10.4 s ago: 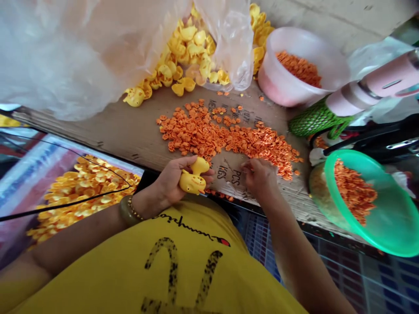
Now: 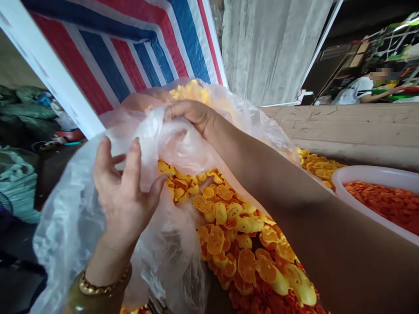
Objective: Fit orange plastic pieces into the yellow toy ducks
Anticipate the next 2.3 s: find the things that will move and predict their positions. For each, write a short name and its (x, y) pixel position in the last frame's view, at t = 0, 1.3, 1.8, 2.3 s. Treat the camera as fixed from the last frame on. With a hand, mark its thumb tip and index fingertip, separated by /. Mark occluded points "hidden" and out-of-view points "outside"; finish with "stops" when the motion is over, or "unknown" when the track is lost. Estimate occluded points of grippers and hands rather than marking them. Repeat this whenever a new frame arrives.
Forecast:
large clear plastic bag of yellow duck shells: (170, 166) (196, 165) (199, 166) (202, 160)
left hand: (164, 179)/(136, 147) (184, 243)/(162, 218) (145, 205)/(166, 179) (186, 206)/(174, 190)
right hand: (161, 123)/(160, 126) (170, 182)/(164, 171) (157, 189)/(143, 195) (168, 193)/(155, 191)

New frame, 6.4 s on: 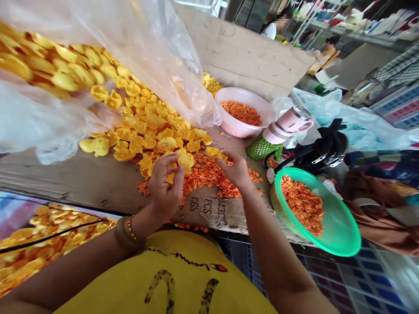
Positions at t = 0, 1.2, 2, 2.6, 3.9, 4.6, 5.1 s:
yellow toy duck shell: (183, 163) (197, 225) (178, 218) (176, 220) (173, 213) (166, 206) (162, 197)
left hand: (194, 170)/(187, 155) (195, 196)/(203, 209) (186, 204)/(190, 205) (185, 200)/(188, 203) (179, 205)/(181, 211) (171, 187)/(174, 187) (163, 181)/(171, 180)
right hand: (213, 161)/(214, 155) (198, 194)/(203, 197) (194, 213)/(193, 209) (188, 219)/(179, 223) (175, 229)/(176, 233) (189, 151)/(191, 154) (202, 186)/(202, 183)

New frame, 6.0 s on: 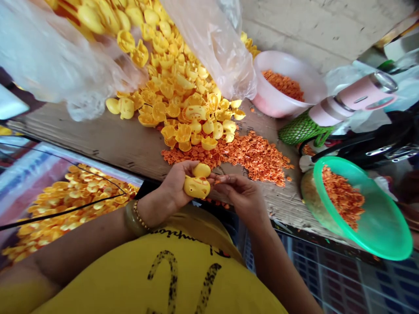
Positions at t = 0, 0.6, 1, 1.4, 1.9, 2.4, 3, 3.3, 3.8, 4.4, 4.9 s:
yellow toy duck shell: (198, 182) (196, 178) (193, 176) (194, 178) (184, 174) hidden hidden hidden hidden hidden hidden
yellow toy duck shell: (209, 143) (209, 143) (209, 143) (209, 143) (209, 143) (209, 143) (203, 140) (195, 151) (209, 200) (203, 186) (199, 185)
small orange plastic piece: (215, 180) (205, 188) (198, 187) (200, 179) (192, 179) hidden hidden hidden hidden hidden hidden
small orange plastic piece: hidden hidden hidden hidden hidden hidden hidden hidden hidden (218, 188) (210, 195)
left hand: (199, 165)/(208, 167) (197, 161)/(203, 165) (196, 159)/(199, 163) (205, 154)/(202, 158) (196, 156)/(196, 158) (172, 194)/(173, 198) (215, 153)/(214, 137) (188, 143)/(205, 150) (219, 174)/(227, 190) (211, 170)/(218, 170) (204, 169)/(208, 174)
right hand: (219, 185)/(219, 183) (210, 189)/(207, 191) (203, 189)/(198, 193) (205, 189)/(207, 204) (197, 185)/(203, 203) (235, 134)/(231, 141) (208, 180)/(208, 180) (224, 155)/(228, 160) (211, 163)/(215, 165) (221, 186)/(222, 188) (219, 193)/(212, 194)

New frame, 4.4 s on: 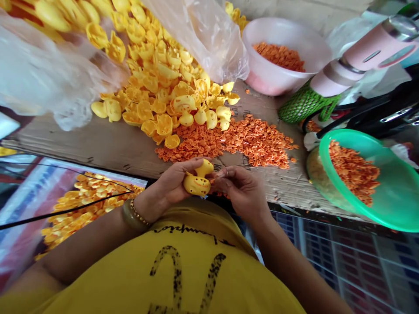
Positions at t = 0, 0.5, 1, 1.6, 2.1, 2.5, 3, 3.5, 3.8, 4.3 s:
yellow toy duck shell: (198, 181) (195, 179) (190, 178) (190, 175) (187, 169) (200, 177) (197, 177) (197, 178) (196, 179) (194, 181)
small orange plastic piece: (213, 181) (206, 188) (199, 185) hidden hidden hidden hidden hidden hidden hidden
left hand: (205, 162)/(213, 161) (199, 162)/(203, 167) (193, 159)/(196, 162) (194, 155)/(193, 155) (187, 153)/(193, 150) (202, 158)/(209, 162) (200, 158)/(211, 164) (201, 160)/(205, 165) (202, 159)/(201, 166) (199, 163)/(201, 167)
right hand: (217, 178)/(218, 179) (215, 185)/(208, 187) (208, 186)/(200, 184) (196, 190)/(203, 204) (254, 159)/(251, 165) (247, 160)/(247, 159) (228, 161)/(230, 154) (209, 178)/(203, 181) (210, 181)/(202, 187) (204, 185)/(195, 185)

